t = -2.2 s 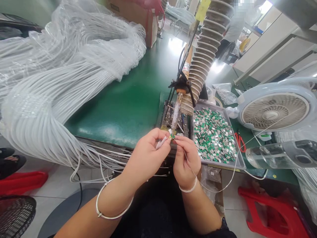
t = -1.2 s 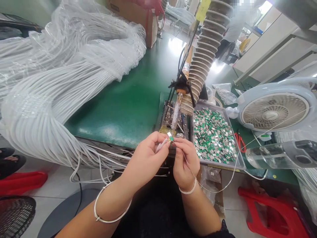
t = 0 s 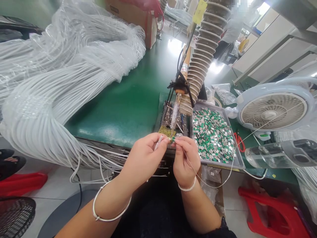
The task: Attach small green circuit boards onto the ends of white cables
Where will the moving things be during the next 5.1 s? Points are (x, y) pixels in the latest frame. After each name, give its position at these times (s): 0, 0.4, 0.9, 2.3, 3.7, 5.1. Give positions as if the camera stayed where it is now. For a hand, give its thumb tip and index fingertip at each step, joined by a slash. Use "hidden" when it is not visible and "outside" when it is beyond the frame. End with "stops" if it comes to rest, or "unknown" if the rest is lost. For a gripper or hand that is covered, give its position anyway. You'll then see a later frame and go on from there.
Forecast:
white cable: hidden hidden hidden (170, 154) (163, 161) (163, 157)
thin solder wire: (217, 187) (217, 188) (218, 189) (247, 207) (229, 218) (228, 211)
left hand: (170, 138)/(168, 147) (170, 138)/(169, 145) (168, 141)/(169, 147) (172, 156)/(171, 161) (174, 158)/(175, 163) (172, 152)/(171, 159)
right hand: (178, 147)/(174, 141) (177, 146)/(173, 141) (178, 152)/(172, 147) (198, 142)/(195, 139) (182, 155)/(178, 163) (178, 152)/(175, 153)

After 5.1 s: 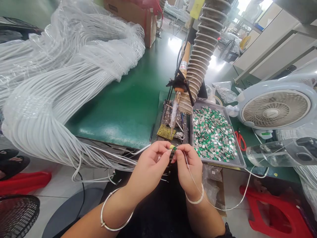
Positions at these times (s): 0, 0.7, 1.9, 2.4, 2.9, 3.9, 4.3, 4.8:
white cable: (162, 155) (162, 147) (162, 140) (162, 140) (161, 149) (162, 145) (162, 142) (161, 141)
small green circuit board: (174, 149) (172, 143) (173, 136) (173, 137) (173, 144) (171, 139) (171, 135) (171, 134)
thin solder wire: (228, 210) (227, 199) (223, 189) (222, 192) (228, 201) (221, 190) (218, 189) (217, 189)
left hand: (171, 150)/(170, 158) (171, 143)/(167, 150) (171, 138)/(163, 145) (171, 139)/(164, 146) (170, 145)/(168, 148) (171, 142)/(170, 147) (171, 137)/(169, 142) (171, 137)/(168, 142)
right hand: (178, 151)/(175, 152) (181, 157)/(178, 150) (178, 148)/(175, 141) (178, 149)/(175, 142) (180, 149)/(175, 144) (180, 150)/(176, 145) (178, 146)/(174, 141) (178, 145)/(173, 141)

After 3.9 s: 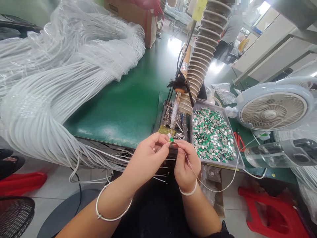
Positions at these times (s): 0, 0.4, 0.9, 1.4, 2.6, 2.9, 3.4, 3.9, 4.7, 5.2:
small green circuit board: hidden hidden hidden hidden hidden hidden (198, 141) (178, 149) (173, 148) (172, 149)
thin solder wire: (220, 190) (218, 190) (217, 190) (217, 190) (251, 208) (248, 204) (248, 207) (231, 205) stops
left hand: (171, 143)/(170, 147) (171, 138)/(169, 143) (171, 137)/(168, 142) (169, 138)/(166, 144) (166, 152)/(163, 151) (165, 152)/(164, 150) (165, 152)/(161, 152) (168, 151)/(165, 152) (170, 149)/(167, 154) (170, 150)/(167, 156)
right hand: (180, 151)/(176, 146) (178, 147)/(174, 142) (178, 146)/(173, 141) (176, 147)/(172, 142) (199, 144)/(195, 143) (197, 144)/(193, 144) (202, 144)/(198, 142) (184, 152)/(180, 150) (178, 152)/(176, 148) (178, 154)/(175, 151)

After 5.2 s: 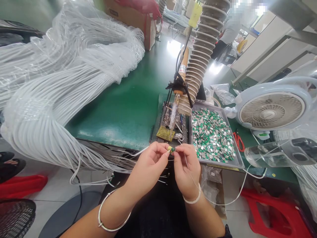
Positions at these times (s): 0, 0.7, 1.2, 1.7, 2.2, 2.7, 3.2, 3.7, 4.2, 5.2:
white cable: (162, 153) (162, 147) (163, 146) (163, 145) (164, 141) (164, 141) (163, 142) (163, 141) (164, 140) (164, 151)
small green circuit board: (172, 149) (172, 144) (173, 143) (173, 141) (173, 138) (172, 137) (172, 138) (172, 137) (173, 136) (174, 149)
thin solder wire: (228, 204) (229, 212) (223, 197) (222, 201) (224, 201) (224, 202) (223, 199) (222, 198) (222, 199) (227, 202)
left hand: (170, 151)/(167, 156) (169, 144)/(167, 149) (172, 144)/(167, 149) (172, 142)/(168, 147) (171, 139)/(166, 144) (169, 138)/(165, 144) (169, 140)/(165, 145) (170, 138)/(166, 145) (170, 139)/(166, 144) (170, 151)/(171, 154)
right hand: (177, 154)/(175, 151) (182, 162)/(187, 150) (179, 157)/(176, 150) (179, 154)/(176, 148) (179, 151)/(175, 144) (177, 151)/(174, 143) (177, 152)/(172, 145) (177, 150)/(173, 143) (178, 149)/(174, 143) (179, 151)/(174, 150)

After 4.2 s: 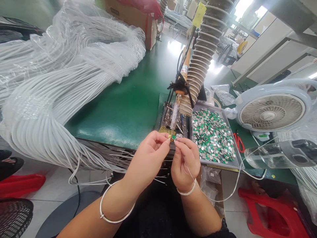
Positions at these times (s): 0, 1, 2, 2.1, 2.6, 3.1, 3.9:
white cable: (164, 140) (164, 152) (159, 154) (159, 153) (160, 146) stops
small green circuit board: (174, 137) (174, 149) (170, 145) (169, 143) (171, 137) stops
thin solder wire: (223, 200) (228, 204) (228, 207) (227, 201) (219, 190) (221, 195) (222, 193)
left hand: (170, 139)/(167, 145) (171, 151)/(171, 154) (168, 150)/(167, 154) (168, 148)/(167, 152) (170, 141)/(168, 145) stops
right hand: (178, 149)/(175, 143) (179, 152)/(174, 150) (182, 154)/(184, 142) (182, 153)/(181, 143) (178, 150)/(174, 144) stops

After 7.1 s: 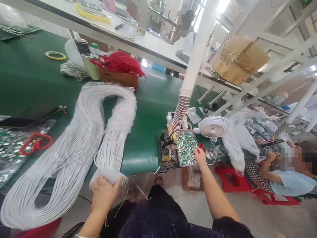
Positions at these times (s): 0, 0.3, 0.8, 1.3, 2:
red-handled scissors: (202, 146) (202, 146) (199, 144) (195, 140) (186, 147)
bundle of white cables: (84, 142) (89, 138) stops
left hand: (121, 176)/(104, 175) (132, 163)/(128, 160) (171, 132)/(172, 133) (168, 130)/(167, 131) (172, 138)/(170, 142)
right hand: (193, 148)/(194, 149) (200, 147)/(201, 147) (198, 145)/(199, 145) (195, 144)/(193, 141) (188, 149)/(183, 146)

